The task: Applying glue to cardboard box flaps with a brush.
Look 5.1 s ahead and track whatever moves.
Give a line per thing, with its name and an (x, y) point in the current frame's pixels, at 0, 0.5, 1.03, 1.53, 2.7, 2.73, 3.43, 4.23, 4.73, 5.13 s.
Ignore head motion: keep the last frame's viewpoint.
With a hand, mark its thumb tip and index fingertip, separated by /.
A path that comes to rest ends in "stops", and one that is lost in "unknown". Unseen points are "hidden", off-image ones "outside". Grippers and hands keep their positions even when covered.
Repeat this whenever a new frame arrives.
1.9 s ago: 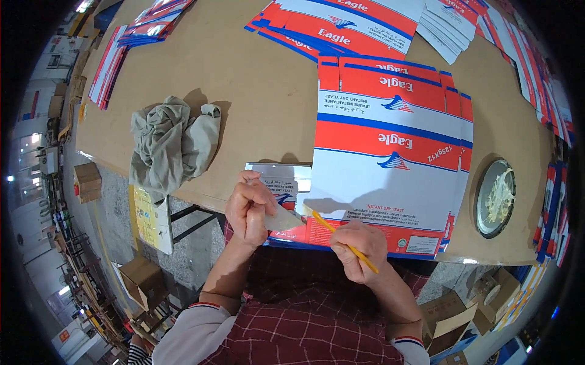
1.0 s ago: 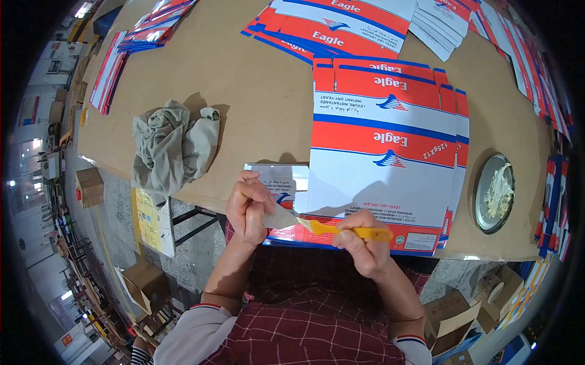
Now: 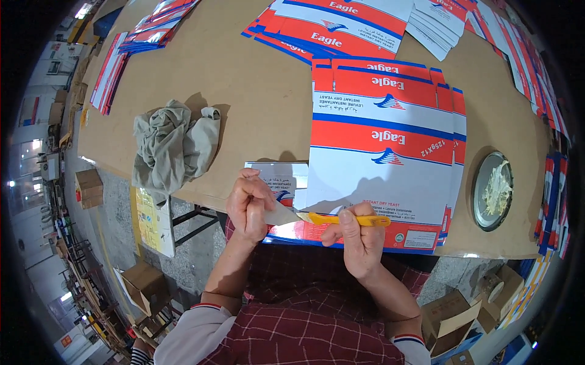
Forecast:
yellow glue brush: (342, 219) (340, 219) (332, 233) (338, 237) (374, 211) (376, 213) (387, 218) (418, 261) (471, 236) (470, 259)
stack of flat Eagle cartons: (378, 160) (379, 160) (378, 162) (380, 163) (377, 153) (377, 153) (377, 153) (367, 158) (377, 152) (374, 148)
left hand: (258, 194)/(261, 196) (257, 193)/(261, 195) (258, 192)/(261, 196) (258, 192)/(262, 195) (258, 146)/(258, 114) (263, 122)/(263, 89) (321, 52)/(319, 31) (306, 235)/(292, 188) (310, 224)/(298, 183) (301, 220)/(300, 187)
right hand: (346, 213)/(340, 223) (347, 211)/(344, 220) (336, 229)/(339, 233) (331, 232)/(332, 236) (392, 181)/(391, 192) (393, 182)/(391, 193) (392, 186)/(383, 197) (411, 200)/(408, 201) (454, 216)/(461, 203) (441, 172)/(457, 157)

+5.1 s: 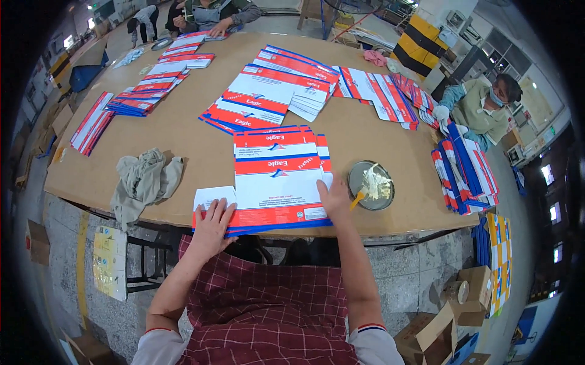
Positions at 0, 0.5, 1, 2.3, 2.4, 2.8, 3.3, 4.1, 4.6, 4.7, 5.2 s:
stack of flat Eagle cartons: (276, 184) (273, 187) (263, 178) (298, 143) (303, 144) (291, 143) (292, 145) (268, 191) stops
left hand: (233, 238)/(230, 206) (222, 236)/(216, 207) (179, 218)/(176, 210) (184, 170)/(195, 167) (183, 172)/(193, 168) (185, 173)/(194, 172) (197, 180)/(194, 167) (235, 243)/(239, 221) (228, 236)/(239, 226) stops
right hand: (321, 183)/(331, 171) (302, 183)/(305, 176) (303, 182)/(306, 166) (352, 171)/(358, 162) (362, 170)/(369, 162) (328, 165)/(333, 160) (319, 166)/(328, 154) (296, 211)/(306, 202) (387, 205)/(392, 204) (381, 203)/(389, 201) (384, 204)/(392, 196)

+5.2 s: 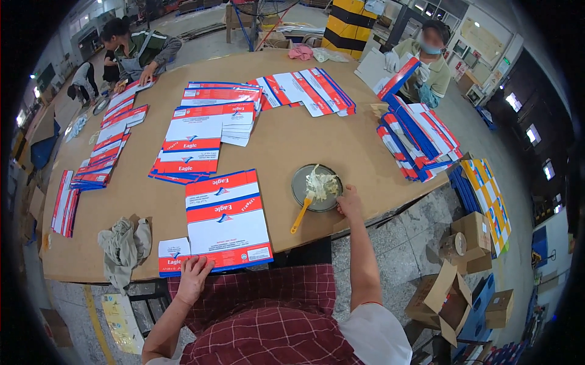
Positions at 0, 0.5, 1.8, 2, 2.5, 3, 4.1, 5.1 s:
stack of flat Eagle cartons: (225, 224) (225, 225) (231, 223) (228, 222) (230, 221) (224, 220) (230, 222) (237, 224)
bundle of flat Eagle cartons: (199, 127) (199, 127) (201, 127) (190, 128) (193, 126) (173, 132) (175, 113) (192, 142)
round metal glue dish: (317, 187) (316, 188) (336, 190) stops
left hand: (203, 276)/(211, 263) (202, 278)/(212, 263) (224, 276)/(230, 262) (225, 276)/(229, 262) (229, 274)/(232, 261) (226, 276)/(229, 260) (228, 273)/(231, 259) (235, 275)/(236, 265)
right hand: (339, 198)/(346, 186) (338, 200)/(346, 188) (223, 141)/(224, 144) (218, 137)/(218, 137) (223, 134)/(226, 132) (202, 134)/(200, 134) (199, 105)/(199, 99) (204, 134)/(197, 134)

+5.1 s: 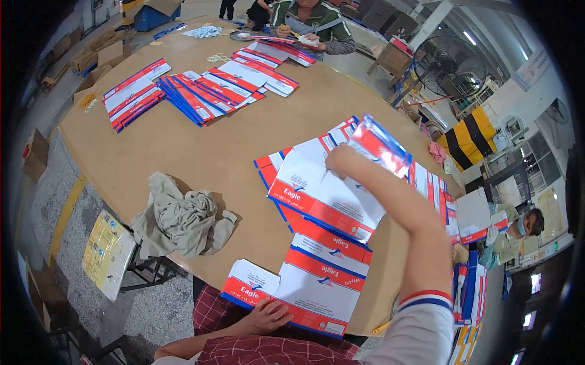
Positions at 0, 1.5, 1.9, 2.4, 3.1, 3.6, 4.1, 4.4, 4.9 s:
stack of flat Eagle cartons: (318, 283) (317, 281) (318, 278) (318, 283) (339, 275) (335, 268) (336, 263) (338, 267) (331, 264)
bundle of flat Eagle cartons: (343, 185) (352, 176) (350, 177) (346, 163) (341, 172) (336, 168) stops
left hand: (281, 320)/(290, 315) (269, 310)/(291, 305) (268, 308)/(291, 304) (267, 314)/(289, 310) (300, 308)/(315, 303) (317, 309)/(320, 297) (316, 305)/(320, 294) (314, 308)/(318, 296) (304, 309)/(308, 298)
right hand: (350, 180)/(342, 172) (333, 196)/(332, 186) (328, 201)/(325, 189) (335, 183)/(335, 169) (356, 239)/(367, 225) (317, 197)/(316, 183) (322, 198)/(320, 186) (346, 181)/(343, 173) (322, 298)/(321, 284)

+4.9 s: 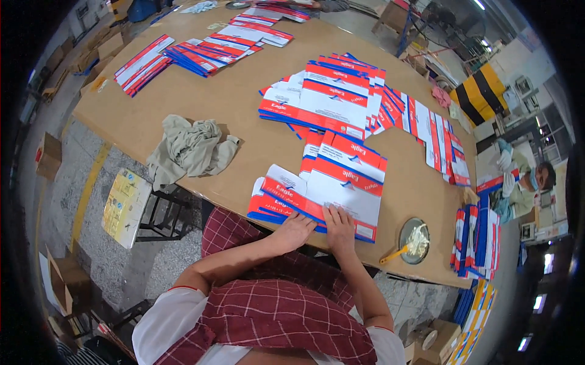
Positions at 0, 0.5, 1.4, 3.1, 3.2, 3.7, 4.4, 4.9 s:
yellow glue brush: (397, 254) (397, 254) (408, 268) (425, 254) (429, 248) (422, 251) (324, 203) (322, 202)
left hand: (311, 236)/(315, 223) (286, 191)/(295, 175) (272, 191)/(280, 184) (273, 189)/(280, 183) (273, 189)/(280, 183) (269, 191)/(273, 190) (275, 199)/(279, 197) (275, 200)/(280, 197)
right hand: (328, 224)/(326, 208) (316, 232)/(323, 214) (400, 266)/(404, 262) (429, 249)/(424, 252) (431, 245)/(426, 248) (434, 257)/(426, 255) (332, 195)/(321, 204) (329, 194)/(320, 205)

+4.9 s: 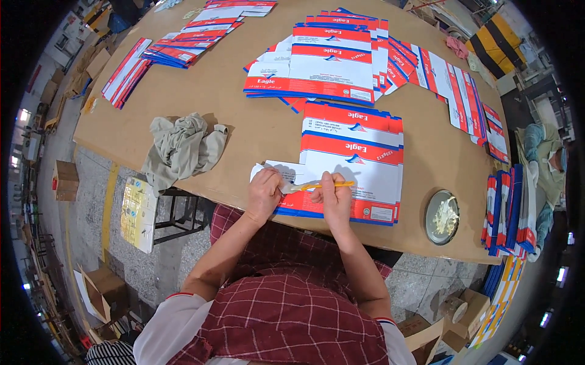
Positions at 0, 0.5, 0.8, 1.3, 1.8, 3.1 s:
right hand: (331, 174)/(323, 186) (320, 180)/(319, 193) (318, 180)/(317, 192) (320, 179)/(318, 192) (330, 175)/(325, 188) (334, 174)/(321, 183)

